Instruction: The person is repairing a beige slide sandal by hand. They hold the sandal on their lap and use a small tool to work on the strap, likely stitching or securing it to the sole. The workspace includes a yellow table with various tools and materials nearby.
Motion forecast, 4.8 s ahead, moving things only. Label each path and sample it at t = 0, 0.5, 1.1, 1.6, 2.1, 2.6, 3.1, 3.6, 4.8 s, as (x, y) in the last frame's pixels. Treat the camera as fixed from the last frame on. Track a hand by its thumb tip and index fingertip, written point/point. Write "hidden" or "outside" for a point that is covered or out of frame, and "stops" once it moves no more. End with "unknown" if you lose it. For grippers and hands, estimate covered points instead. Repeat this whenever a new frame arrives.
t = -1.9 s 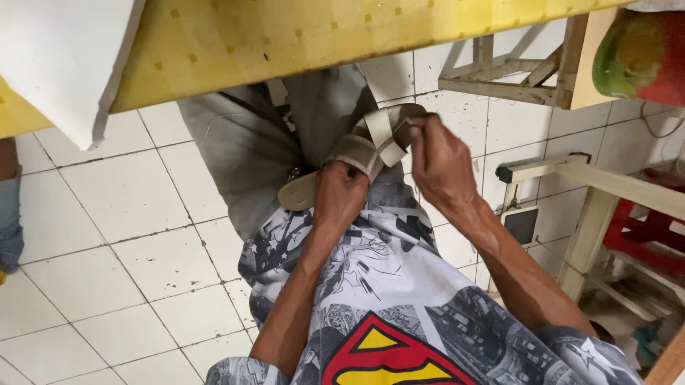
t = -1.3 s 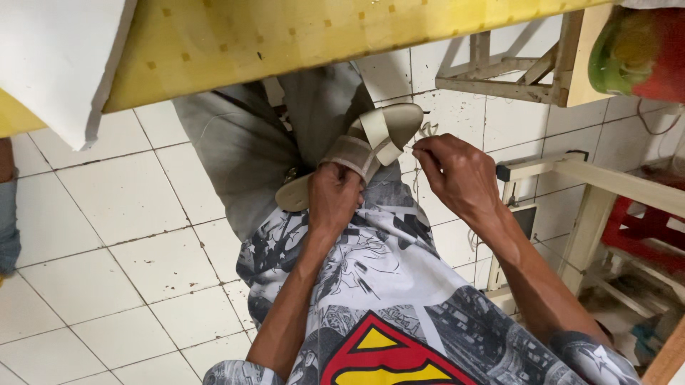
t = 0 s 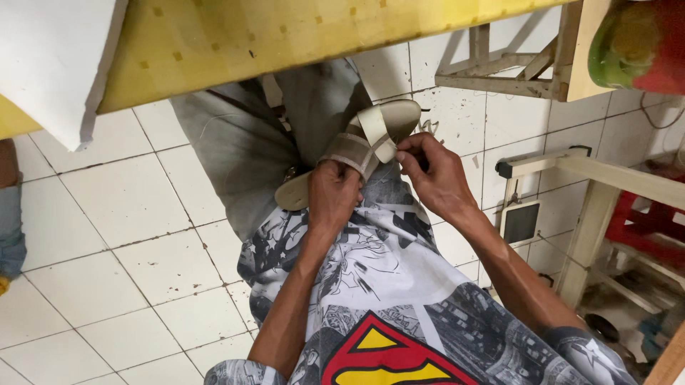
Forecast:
beige slide sandal: (351, 152) (351, 152) (351, 151) (350, 148) (347, 149) (346, 151) (344, 170) (322, 179) (327, 174)
small dark-handled stitching awl: (412, 156) (402, 140) (441, 134) (408, 135) (406, 132) (404, 140) (410, 166) (388, 164) (392, 177)
left hand: (353, 168)/(362, 181) (352, 171)/(360, 184) (346, 176)/(354, 177) (317, 178)/(328, 174) (345, 166)/(349, 158) (345, 165)/(343, 165) (358, 210)/(361, 196) (354, 169)/(346, 166) (353, 164)/(358, 160)
right hand: (402, 156)/(399, 148) (408, 149)/(407, 141) (415, 143)/(426, 130) (392, 143)/(389, 136) (390, 131)/(388, 127) (384, 133)/(380, 131) (388, 161)/(386, 158) (366, 159)/(363, 156) (381, 177)/(371, 159)

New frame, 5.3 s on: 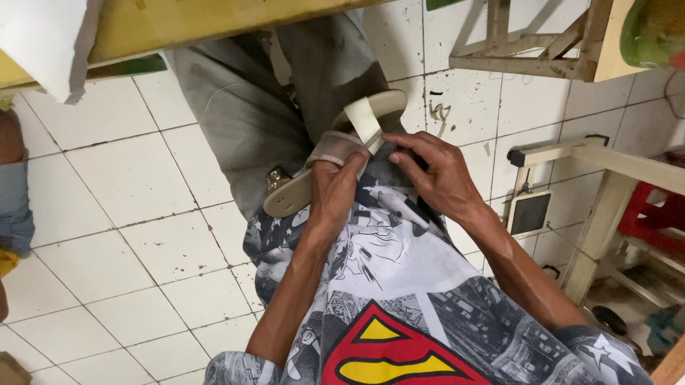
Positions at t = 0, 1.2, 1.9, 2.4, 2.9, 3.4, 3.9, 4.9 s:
small dark-handled stitching awl: (407, 154) (405, 154) (407, 153) (403, 152) (399, 138) (394, 138) (387, 146) (393, 134)
left hand: (367, 140)/(371, 137) (366, 142)/(371, 137) (368, 147)/(371, 137) (366, 158)/(370, 142) (365, 158)/(372, 141) (362, 154)/(366, 137) (361, 154)/(362, 134) (289, 179)/(285, 185)
right hand: (393, 154)/(385, 134) (392, 152)/(381, 135) (395, 155)/(384, 140) (391, 155)/(382, 148) (383, 145)/(375, 145) (380, 141)/(372, 143) (379, 147)/(373, 147) (384, 137)/(373, 127)

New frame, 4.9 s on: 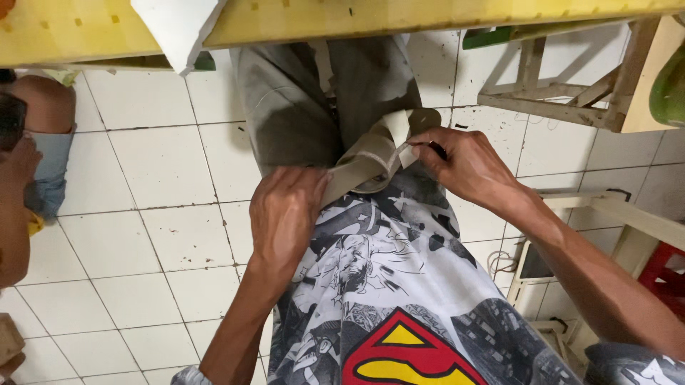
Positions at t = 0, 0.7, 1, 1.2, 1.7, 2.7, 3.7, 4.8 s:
small dark-handled stitching awl: (427, 148) (434, 155) (443, 159) (439, 159) (436, 158) (420, 153) (419, 135) (436, 144)
left hand: (327, 174)/(322, 179) (367, 184)/(372, 179) (386, 177)/(397, 196) (394, 166)/(401, 191) (391, 167)/(397, 185) (388, 174)/(398, 184) (371, 159)/(370, 148) (371, 163)/(368, 150)
right hand: (419, 148)/(409, 139) (420, 155)/(414, 146) (427, 158)/(420, 151) (426, 160)/(423, 153) (425, 165)/(422, 159) (413, 153)/(423, 154) (423, 138)/(419, 144) (432, 144)/(432, 146)

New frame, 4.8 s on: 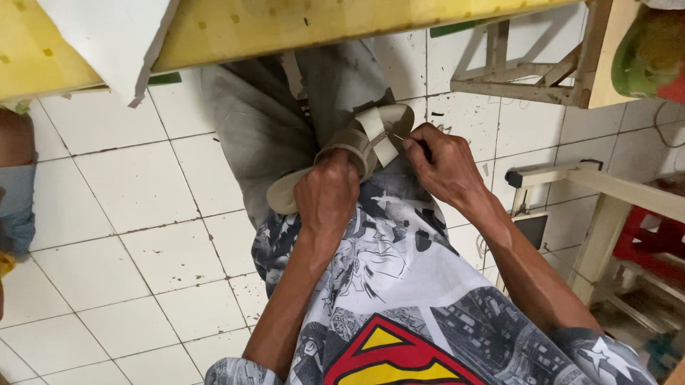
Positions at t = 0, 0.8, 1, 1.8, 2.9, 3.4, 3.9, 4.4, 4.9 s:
small dark-handled stitching awl: (412, 142) (437, 120) (438, 127) (419, 139) (446, 146) (429, 134) (417, 124) (407, 127) (405, 131)
left hand: (349, 168)/(345, 155) (349, 168)/(345, 157) (345, 166)/(347, 156) (341, 165)/(349, 161) (337, 170)/(346, 169) (317, 165)/(324, 167) (329, 155)/(333, 143) (331, 157)/(324, 157) (316, 151)/(315, 163)
right hand: (408, 143)/(408, 145) (429, 108)/(423, 119) (425, 117)/(421, 130) (409, 137)/(406, 133) (442, 110)/(441, 114) (406, 139)/(406, 116) (396, 132)/(396, 130) (390, 130)/(389, 130) (385, 134)/(383, 131)

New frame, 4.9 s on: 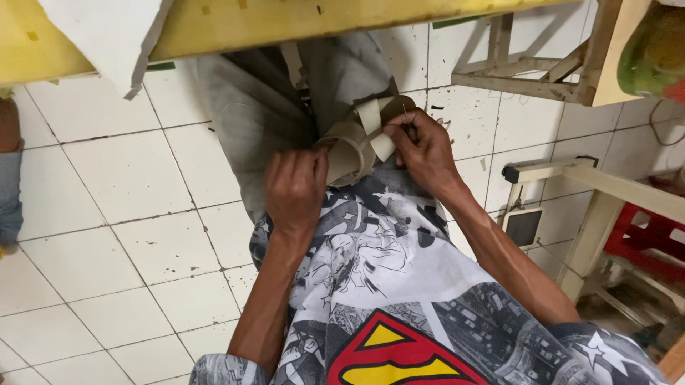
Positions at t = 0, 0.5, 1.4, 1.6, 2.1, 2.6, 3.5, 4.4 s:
small dark-handled stitching awl: (410, 127) (425, 138) (433, 163) (435, 149) (411, 153) stops
left hand: (318, 146)/(317, 158) (353, 189)/(348, 171) (367, 138)/(364, 135) (375, 141)/(369, 139) (372, 144)/(368, 142) (373, 139)/(370, 138) (370, 141)/(369, 140) (374, 136)/(369, 136)
right hand: (389, 129)/(387, 127) (402, 139)/(403, 133) (413, 167)/(424, 144) (432, 152)/(429, 140) (395, 158)/(387, 138) (396, 156)/(385, 136) (391, 156)/(386, 135) (389, 155)/(386, 133)

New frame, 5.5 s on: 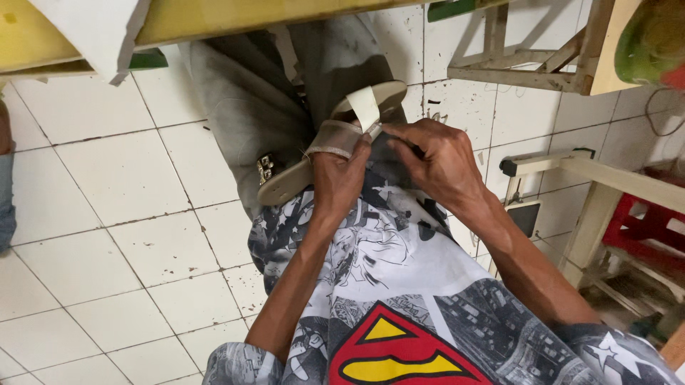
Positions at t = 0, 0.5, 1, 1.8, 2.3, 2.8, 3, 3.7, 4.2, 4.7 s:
small dark-handled stitching awl: (405, 143) (401, 140) (387, 132) (392, 121) (389, 128) (392, 119) (391, 118) (393, 124) (399, 125) (404, 130)
left hand: (371, 133)/(366, 122) (367, 144)/(371, 129) (364, 138)/(367, 125) (361, 133)/(363, 121) (366, 144)/(361, 132) (311, 148)/(297, 130) (282, 170)/(282, 171) (333, 151)/(329, 152) (309, 176)/(312, 173) (337, 159)/(339, 154)
right hand: (390, 138)/(382, 129) (388, 136)/(376, 130) (385, 137)/(373, 134) (377, 128)/(370, 122) (381, 131)/(370, 124) (383, 127)/(371, 117) (381, 125)/(370, 114) (381, 133)/(372, 121) (383, 137)/(382, 121) (388, 136)/(382, 121)

